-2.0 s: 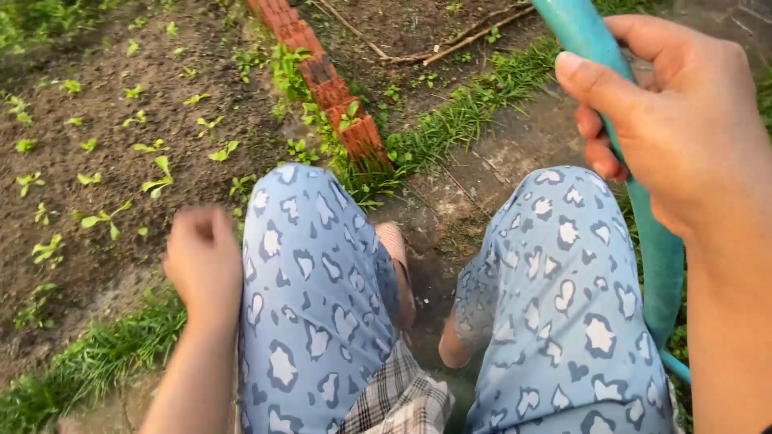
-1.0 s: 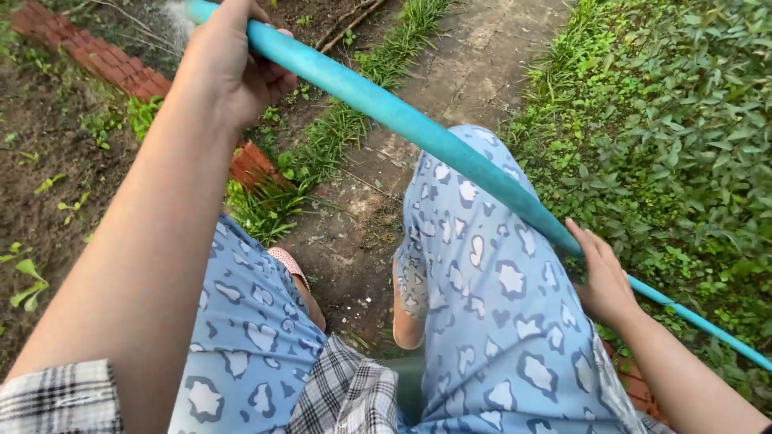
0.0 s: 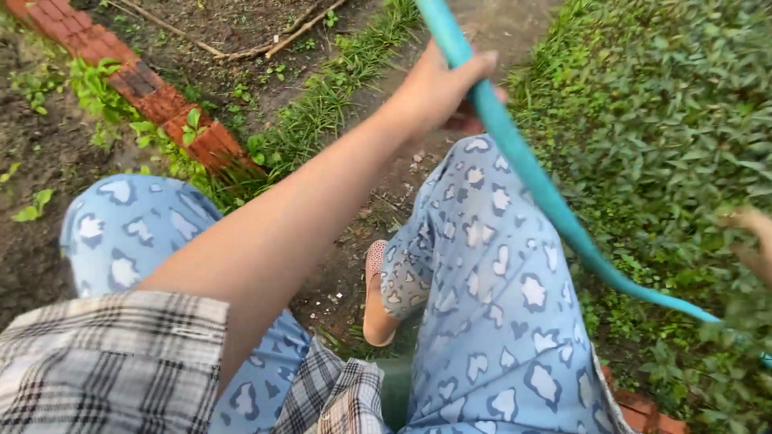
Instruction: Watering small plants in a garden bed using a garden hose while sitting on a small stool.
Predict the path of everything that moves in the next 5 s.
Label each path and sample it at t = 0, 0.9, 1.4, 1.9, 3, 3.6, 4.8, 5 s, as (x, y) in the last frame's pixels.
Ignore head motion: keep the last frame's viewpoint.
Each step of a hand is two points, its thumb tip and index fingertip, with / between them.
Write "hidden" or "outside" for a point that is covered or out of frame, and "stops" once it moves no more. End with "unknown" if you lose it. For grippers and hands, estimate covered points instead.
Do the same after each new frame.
turquoise garden hose: (507, 135) (329, 6) (334, 17) (315, 52) (325, 171) (333, 191) (385, 199) (374, 209)
left hand: (504, 59)/(492, 69) (311, 13)/(335, 34) (312, 17)/(327, 29) (325, 66)/(354, 81) (291, 125)/(294, 130) (309, 138)/(320, 164) (362, 140)/(367, 178) (350, 155)/(358, 190)
right hand: (732, 213)/(733, 191) (342, 15)/(336, 17) (348, 33)/(340, 10) (327, 63)/(322, 49) (320, 179)/(319, 138) (344, 222)/(331, 165) (385, 219)/(374, 176) (372, 231)/(362, 189)

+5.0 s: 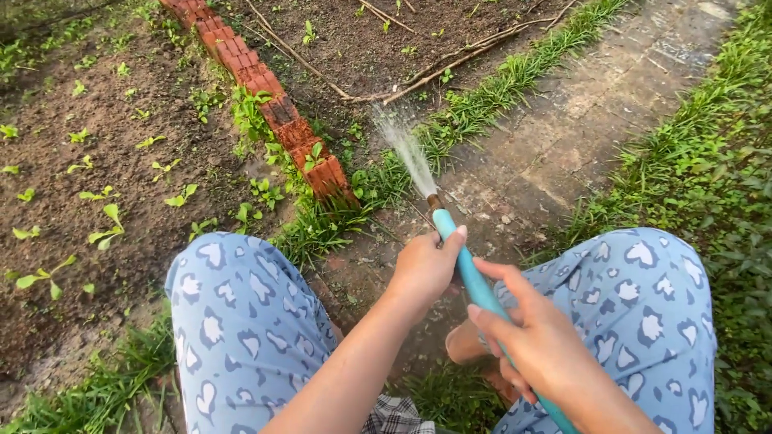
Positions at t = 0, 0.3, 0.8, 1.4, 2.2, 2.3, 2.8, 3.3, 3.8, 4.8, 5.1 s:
turquoise garden hose: (475, 285) (525, 256) (595, 211) (535, 220) (529, 201) (546, 162) (546, 144) (535, 159) (523, 195) (626, 220) (581, 232)
left hand: (462, 227)/(461, 260) (523, 230)/(477, 206) (616, 230)/(565, 144) (566, 246)/(502, 173) (557, 218)/(471, 135) (574, 184)/(483, 92) (576, 166)/(483, 67) (568, 175)/(474, 81) (527, 168)/(472, 110) (394, 259)/(386, 250) (395, 268)/(392, 252)
right hand: (472, 310)/(468, 264) (510, 280)/(510, 231) (581, 264)/(608, 191) (547, 284)/(554, 204) (540, 268)/(536, 172) (550, 239)/(550, 136) (553, 215)/(555, 114) (545, 225)/(545, 124) (508, 211)/(513, 139) (594, 159)/(623, 105) (547, 177)/(567, 120)

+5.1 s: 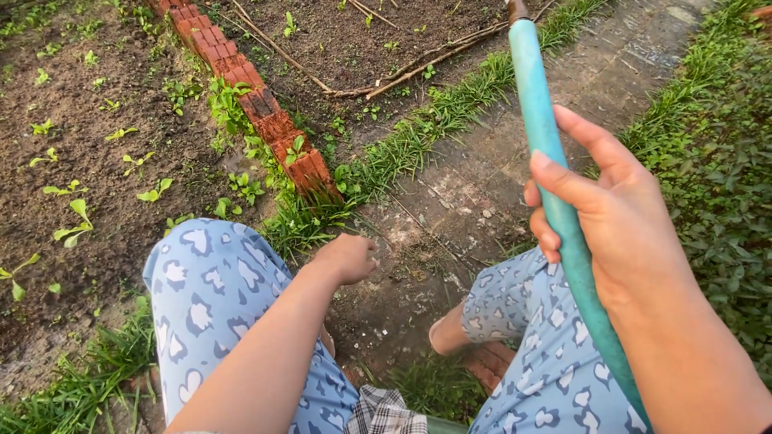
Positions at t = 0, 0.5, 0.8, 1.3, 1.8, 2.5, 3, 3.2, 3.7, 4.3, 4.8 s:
turquoise garden hose: (562, 217) (534, 253) (497, 275) (501, 264) (503, 281) (518, 301) (518, 308) (534, 307) (536, 302) (574, 307) (507, 265)
left hand: (379, 261)/(376, 246) (449, 194)/(468, 195) (476, 199)/(490, 219) (477, 183)/(485, 201) (476, 203)/(489, 221) (504, 221)/(511, 233) (513, 229)/(516, 245) (540, 233)/(539, 247) (538, 235)/(539, 247) (554, 223)/(556, 232) (493, 231)/(504, 241)
right hand: (530, 163)/(548, 108) (498, 208)/(508, 148) (470, 242)/(483, 192) (471, 231)/(481, 184) (481, 253)/(485, 208) (507, 269)/(515, 224) (509, 266)/(524, 228) (529, 264)/(541, 225) (537, 258)/(546, 224) (588, 264)/(603, 225) (500, 280)/(504, 240)

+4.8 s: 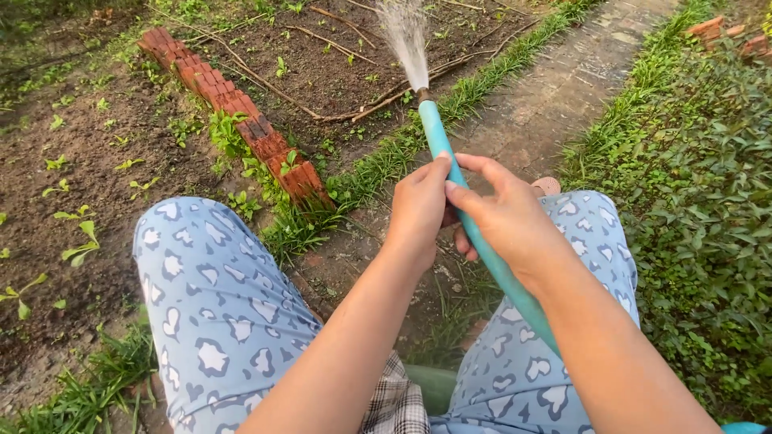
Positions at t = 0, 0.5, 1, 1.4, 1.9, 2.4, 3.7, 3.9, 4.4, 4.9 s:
turquoise garden hose: (458, 187) (455, 181) (432, 189) (403, 232) (403, 234) (418, 202) (429, 194) (439, 182) (438, 168) (436, 185)
left hand: (446, 165)/(459, 178) (438, 151)/(449, 178) (414, 168)/(422, 178) (384, 221)/(395, 232) (382, 223)/(394, 236) (390, 183)/(402, 194) (395, 170)/(401, 199) (404, 154)/(407, 181) (417, 139)/(420, 169) (419, 154)/(426, 189)
right hand: (446, 184)/(452, 163) (438, 199)/(446, 153) (433, 206)/(426, 173) (412, 238)/(405, 223) (415, 244)/(406, 227) (430, 213)/(410, 185) (427, 212)/(410, 163) (437, 204)/(424, 149) (439, 184)/(427, 136) (433, 197)/(422, 155)

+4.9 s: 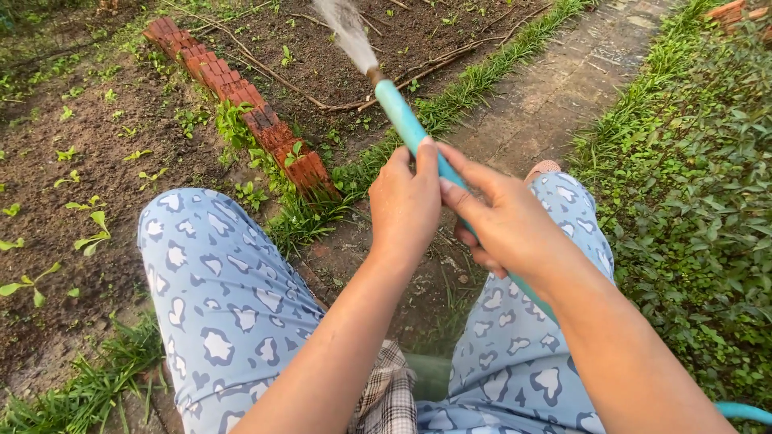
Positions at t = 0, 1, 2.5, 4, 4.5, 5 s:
turquoise garden hose: (446, 172) (431, 187) (432, 218) (450, 192) (474, 170) (525, 139)
left hand: (429, 140)/(436, 177) (407, 163)/(420, 190) (426, 197)/(425, 230) (412, 246)/(417, 259) (415, 198)/(423, 211) (561, 154)/(501, 116)
right hand: (443, 183)/(432, 141) (432, 199)/(414, 162) (441, 228)/(436, 209) (462, 206)/(453, 181) (479, 184)/(475, 153) (523, 155)/(526, 120)

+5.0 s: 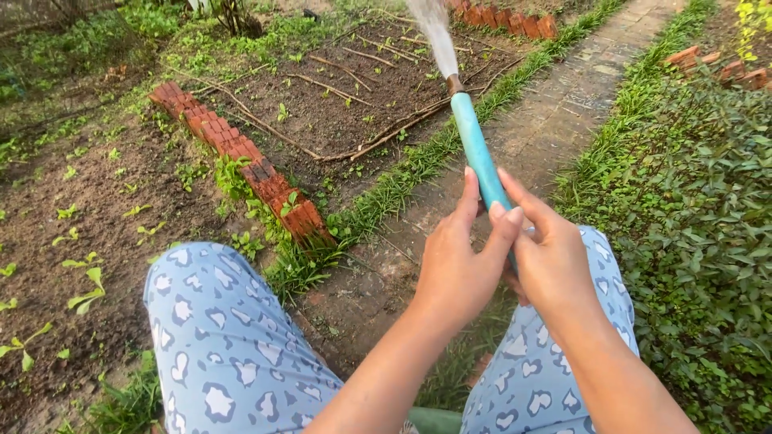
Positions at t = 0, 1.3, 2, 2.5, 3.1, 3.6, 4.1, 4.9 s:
turquoise garden hose: (495, 195) (525, 210) (515, 215) (510, 219) (511, 209) (499, 208) (478, 201) (432, 244)
left hand: (523, 211)/(472, 175) (553, 211)/(506, 189) (554, 221)/(503, 198) (542, 228)/(495, 201) (539, 229)/(496, 191) (507, 220)/(475, 187) (390, 325)/(379, 323) (393, 309)/(389, 305)
right hand: (495, 209)/(495, 177) (523, 215)/(526, 189) (515, 222)/(516, 197) (510, 224)/(512, 198) (501, 227)/(516, 194) (493, 230)/(498, 198) (469, 206)/(478, 178) (432, 259)/(429, 226)

